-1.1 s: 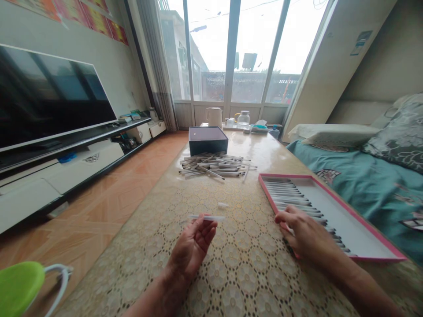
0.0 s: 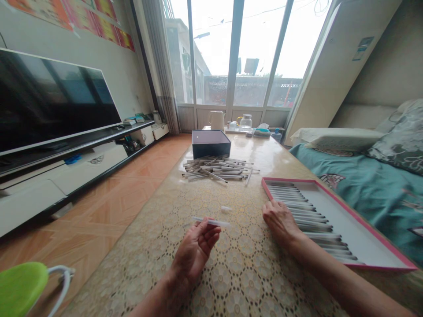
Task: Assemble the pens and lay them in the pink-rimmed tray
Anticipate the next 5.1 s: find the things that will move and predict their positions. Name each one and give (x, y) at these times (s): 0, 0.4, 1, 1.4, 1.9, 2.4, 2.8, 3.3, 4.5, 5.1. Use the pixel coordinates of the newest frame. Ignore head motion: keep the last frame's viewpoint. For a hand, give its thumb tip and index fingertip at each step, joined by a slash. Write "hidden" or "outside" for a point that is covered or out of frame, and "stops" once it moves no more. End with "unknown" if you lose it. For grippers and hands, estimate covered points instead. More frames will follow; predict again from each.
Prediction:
translucent white pen barrel: (211, 222) (211, 222) (213, 222) (214, 223) (214, 223) (217, 226) (216, 224) (219, 226) stops
left hand: (207, 221)/(209, 221) (208, 222)/(210, 221) (212, 220)/(214, 221) (215, 221)/(214, 221) (217, 221)/(214, 222) (219, 224)/(217, 224) (216, 221)/(215, 221) (220, 225)/(219, 225) stops
right hand: (270, 213)/(267, 214) (263, 205)/(261, 208) (241, 231)/(235, 224) (239, 232)/(232, 226) (237, 233)/(235, 224) (239, 232)/(242, 248) (240, 236)/(236, 231) (240, 232)/(241, 250) (239, 236)/(238, 237) (241, 233)/(242, 253)

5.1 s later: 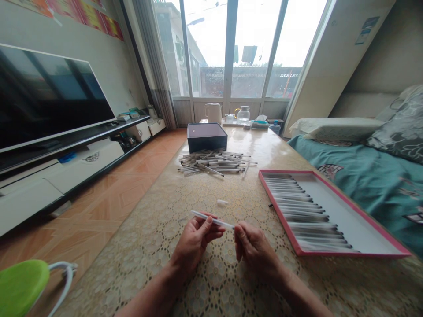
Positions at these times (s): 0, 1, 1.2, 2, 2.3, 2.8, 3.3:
translucent white pen barrel: (213, 220) (235, 218) (251, 210) (233, 229) (227, 228) (224, 231) (226, 238)
clear pen cap: (223, 202) (223, 202) (223, 202) (208, 218) (207, 221) hidden hidden
left hand: (215, 218)/(215, 218) (233, 242)/(230, 225) (223, 224)/(230, 215) (207, 216)/(205, 220) (209, 216)/(208, 224) (214, 221)/(213, 226) (217, 227)/(215, 231)
right hand: (236, 226)/(237, 246) (241, 224)/(235, 228) (251, 214)/(249, 223) (236, 235)/(236, 238) (234, 236)/(234, 240) (233, 239)/(234, 246) (231, 240)/(231, 260)

